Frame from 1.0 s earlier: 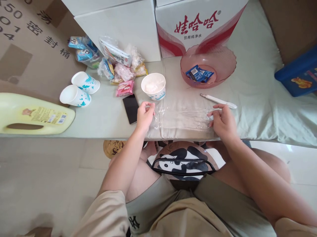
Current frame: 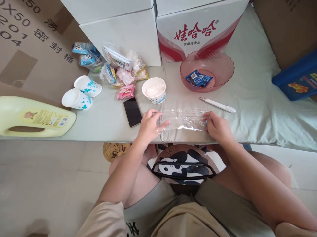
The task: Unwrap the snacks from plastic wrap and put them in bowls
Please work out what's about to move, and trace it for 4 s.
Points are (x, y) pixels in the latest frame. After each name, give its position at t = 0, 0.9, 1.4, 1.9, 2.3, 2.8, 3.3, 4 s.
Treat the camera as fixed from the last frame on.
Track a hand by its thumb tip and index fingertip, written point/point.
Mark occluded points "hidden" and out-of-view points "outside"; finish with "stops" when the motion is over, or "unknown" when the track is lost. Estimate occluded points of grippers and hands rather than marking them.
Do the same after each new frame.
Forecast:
clear plastic wrap: (182, 121) (183, 121) (189, 115) (188, 116) (188, 116) (188, 116) (186, 117) (184, 120)
left hand: (164, 120)/(161, 116) (163, 115)/(159, 116) (161, 108)/(159, 109) (161, 112)/(158, 106) (161, 112)/(162, 107) (161, 113)/(164, 105) (160, 112)/(159, 101) (157, 107)/(158, 107)
right hand: (208, 119)/(202, 118) (208, 115)/(207, 116) (221, 110)/(218, 116) (217, 115)/(219, 107) (216, 117)/(210, 114) stops

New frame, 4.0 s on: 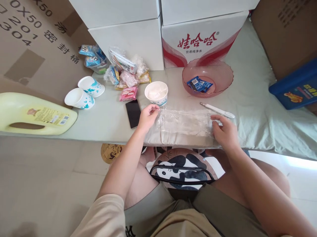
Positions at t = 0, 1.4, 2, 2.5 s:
clear plastic wrap: (185, 124) (186, 123) (190, 135) (186, 126)
left hand: (159, 110)/(159, 110) (163, 116)/(165, 111) (176, 127)/(184, 120) (184, 123)/(185, 123)
right hand: (214, 123)/(209, 118) (211, 125)/(209, 116) (197, 135)/(197, 120) (188, 122)/(191, 122)

